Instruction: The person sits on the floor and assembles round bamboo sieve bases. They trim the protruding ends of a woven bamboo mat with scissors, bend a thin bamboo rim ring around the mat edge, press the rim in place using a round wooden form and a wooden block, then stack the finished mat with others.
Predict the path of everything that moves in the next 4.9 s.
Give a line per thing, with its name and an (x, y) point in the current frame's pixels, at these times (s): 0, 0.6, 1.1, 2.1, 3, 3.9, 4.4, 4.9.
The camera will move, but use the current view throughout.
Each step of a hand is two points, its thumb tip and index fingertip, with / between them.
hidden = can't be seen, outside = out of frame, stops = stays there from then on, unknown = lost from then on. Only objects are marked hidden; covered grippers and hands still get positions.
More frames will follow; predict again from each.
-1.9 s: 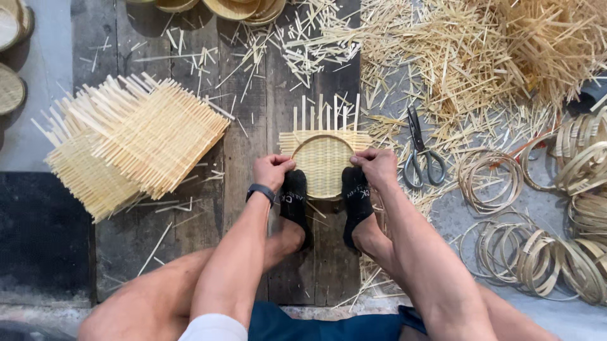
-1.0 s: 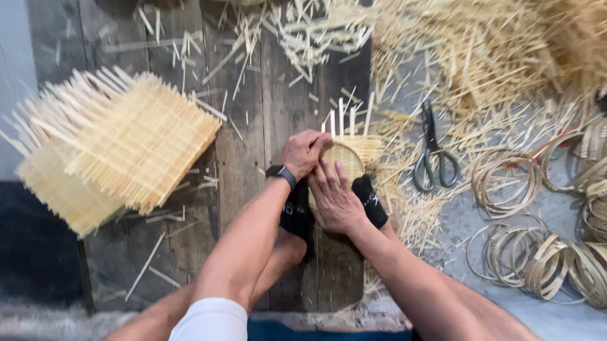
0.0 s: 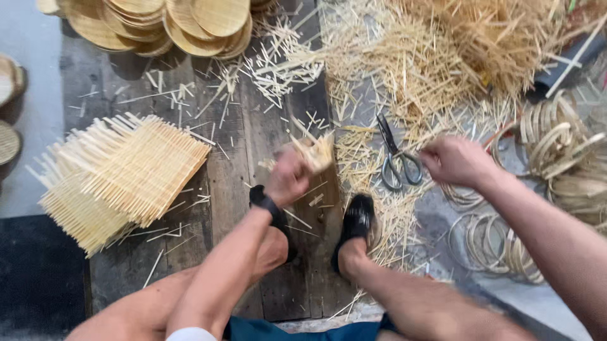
large metal scissors: (394, 154) (391, 158) (363, 180) (351, 175) (348, 171) (355, 171) stops
round wooden form with block handle: (321, 180) (298, 175) (308, 178) (314, 181) (313, 183) (308, 181) stops
woven bamboo mat: (313, 159) (299, 173) (309, 179) (314, 181) (312, 181) stops
left hand: (302, 170)/(302, 165) (312, 185)/(287, 153) (314, 197)/(303, 159) (321, 203)/(319, 167) (322, 197)/(307, 165) (309, 201)/(318, 170) (323, 191)/(308, 163) (318, 199)/(317, 168)
right hand: (418, 161)/(421, 160) (390, 183)/(397, 168) (345, 192)/(350, 199) (362, 184)/(375, 175) (363, 179)/(371, 169) (365, 175)/(374, 170) (365, 173)/(373, 168) (359, 177)/(372, 167)

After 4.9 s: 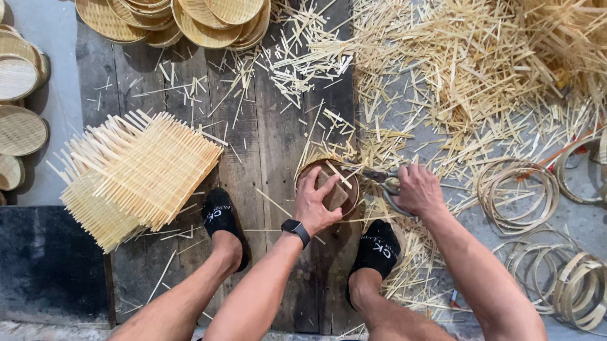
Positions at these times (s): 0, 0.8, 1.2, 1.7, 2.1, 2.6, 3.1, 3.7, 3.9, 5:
large metal scissors: (381, 178) (380, 176) (379, 177) (375, 179) (413, 166) stops
round wooden form with block handle: (328, 189) (327, 188) (330, 189) (330, 192) (327, 195) (338, 204) (336, 202) (336, 194) (336, 193) (362, 198)
woven bamboo mat: (328, 188) (328, 188) (330, 189) (331, 192) (328, 195) (339, 202) (338, 201) (337, 195) (336, 194) outside
thin bamboo rim ring: (328, 189) (328, 188) (330, 189) (331, 192) (328, 195) (339, 202) (338, 201) (337, 195) (336, 194) outside
left hand: (338, 211)/(338, 177) (340, 201)/(309, 167) (332, 207)/(326, 167) (321, 213)/(341, 176) (315, 166)/(309, 162) (335, 172)/(332, 168) (313, 193)/(310, 188) (323, 211)/(326, 209) (320, 208)/(323, 207) (269, 123)/(278, 133)
right hand: (387, 186)/(403, 175) (388, 187)/(404, 175) (387, 188)/(404, 174) (388, 188)/(402, 182) (408, 189)/(427, 179) (361, 192)/(363, 190) (362, 204)/(361, 207) (358, 208)/(354, 210) (358, 207)/(356, 210) (383, 198)/(374, 185)

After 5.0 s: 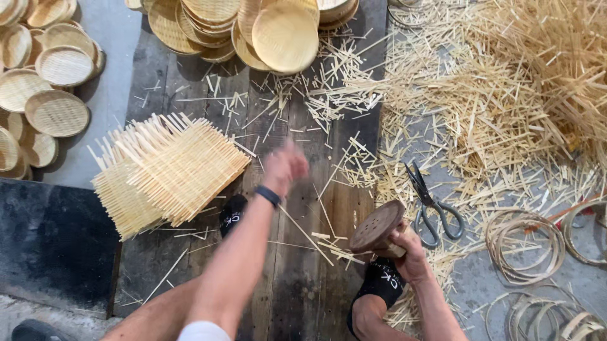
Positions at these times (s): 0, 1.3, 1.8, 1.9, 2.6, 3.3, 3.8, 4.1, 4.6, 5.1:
round wooden form with block handle: (377, 229) (334, 228) hidden hidden hidden hidden hidden hidden hidden hidden
woven bamboo mat: (190, 169) (311, 182) (331, 216) (330, 216) (330, 218) (329, 218) (333, 222) (340, 224) stops
thin bamboo rim ring: hidden hidden hidden hidden hidden hidden hidden (526, 254) (460, 292) (414, 289)
left hand: (297, 146)/(303, 157) (298, 225)/(310, 208) (305, 213)/(296, 200) (305, 213)/(298, 202) (340, 226)/(367, 203) (348, 212)/(365, 209) (334, 230)/(364, 206) (347, 238)/(355, 205) (446, 292)/(450, 272) (409, 268)/(402, 266)
right hand: (395, 233)/(387, 218) (397, 217)/(377, 213) (363, 221)/(366, 212) (364, 219)/(368, 210) (360, 246)/(371, 237) (357, 248)/(368, 236) (459, 245)/(479, 243) (510, 276)/(513, 276) (480, 301)/(468, 292) (438, 290)/(432, 295)

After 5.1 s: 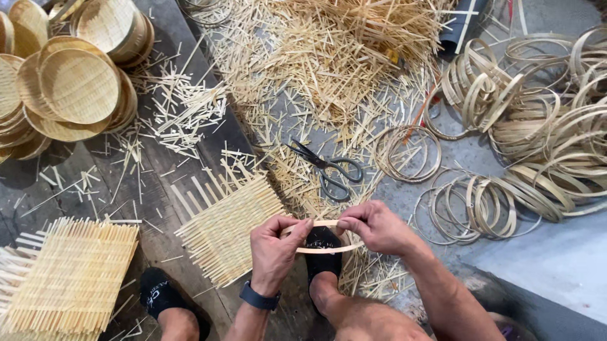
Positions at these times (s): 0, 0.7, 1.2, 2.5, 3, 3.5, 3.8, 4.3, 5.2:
thin bamboo rim ring: (322, 237) (316, 245) hidden (291, 248) (265, 234) (241, 221) (247, 228) (247, 212) (248, 209)
left hand: (307, 223)/(305, 225) (295, 231)/(289, 229) (260, 229)/(241, 207) (242, 191)/(273, 220) (192, 196)/(224, 197) (199, 187)/(206, 207) (203, 194)/(201, 214) (218, 217)/(213, 214) (218, 216)/(214, 215)
right hand: (340, 224)/(340, 231) (337, 213)/(331, 221) (409, 141)/(411, 137) (273, 226)/(271, 215) (258, 165)/(256, 166) (251, 163)/(258, 187) (249, 176)/(266, 193) (267, 186)/(270, 181) (271, 189)/(273, 184)

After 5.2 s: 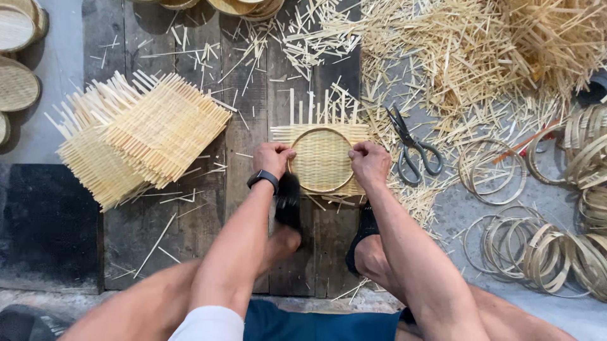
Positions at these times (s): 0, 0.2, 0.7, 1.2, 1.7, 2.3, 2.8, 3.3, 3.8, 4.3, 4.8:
large metal scissors: (409, 142) (409, 142) (409, 142) (409, 142) (409, 142) (409, 142) (409, 142) (409, 142) (404, 149) (397, 167) (379, 163)
round wooden form with block handle: hidden hidden hidden hidden hidden hidden hidden (342, 160) (315, 153) (327, 159) (332, 160)
woven bamboo mat: (322, 159) (322, 159) (322, 159) (323, 152) (327, 153) (326, 150) (328, 159) (342, 138) (324, 144) (338, 147) (340, 148)
thin bamboo rim ring: (322, 160) (323, 161) (325, 162) (330, 163) (330, 165) (329, 169) (327, 173) (321, 163) (315, 153) (327, 159) (332, 160)
left hand: (293, 152)/(289, 150) (294, 152)/(291, 149) (297, 151)/(293, 148) (322, 134)/(324, 130) (321, 137)/(324, 132) (322, 138)/(324, 133) (324, 138)/(321, 142) (326, 157)/(327, 145) (334, 164)/(304, 129) (330, 184)/(341, 143) (341, 181)/(333, 144)
right hand: (352, 153)/(356, 149) (353, 153)/(357, 149) (356, 155)/(359, 152) (307, 198)/(317, 149) (308, 198)/(315, 160) (322, 169)/(319, 154) (331, 138)/(328, 141) (449, 154)/(455, 152) (406, 177)/(423, 162) (386, 183)/(405, 184) (388, 170)/(398, 162)

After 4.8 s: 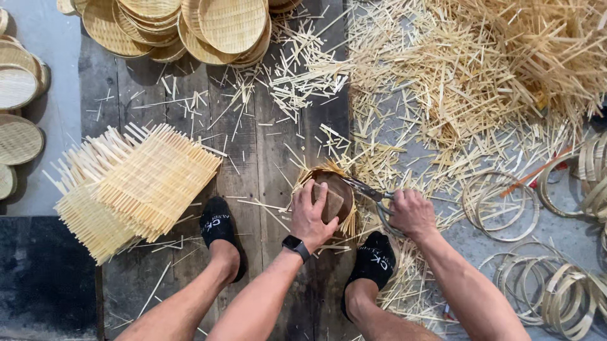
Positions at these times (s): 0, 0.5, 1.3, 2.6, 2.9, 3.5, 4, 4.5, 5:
large metal scissors: (377, 196) (371, 191) (373, 193) (376, 195) (372, 195) (367, 193) (365, 192) (371, 193) (407, 178)
round wooden form with block handle: (325, 199) (328, 201) (321, 201) (318, 203) (318, 205) (320, 204) (321, 206) (320, 208) (327, 217)
woven bamboo mat: (326, 197) (328, 199) (321, 198) (318, 201) (319, 203) (320, 204) (321, 206) (320, 208) (328, 214)
thin bamboo rim ring: (325, 199) (328, 201) (321, 201) (318, 203) (318, 205) (320, 204) (321, 206) (320, 208) (328, 214)
left hand: (336, 220)/(325, 183) (331, 226)/(333, 188) (330, 226)/(327, 190) (335, 221)/(307, 183) (326, 225)/(319, 186) (332, 221)/(313, 185) (318, 226)/(329, 191) (312, 232)/(338, 207) (325, 187)/(320, 182)
right hand: (387, 203)/(397, 193) (381, 200)/(396, 190) (387, 199)/(396, 194) (381, 206)/(396, 194) (382, 202)/(394, 196) (375, 206)/(393, 194) (378, 199)/(391, 194) (382, 202)/(395, 200) (361, 211)/(364, 200)

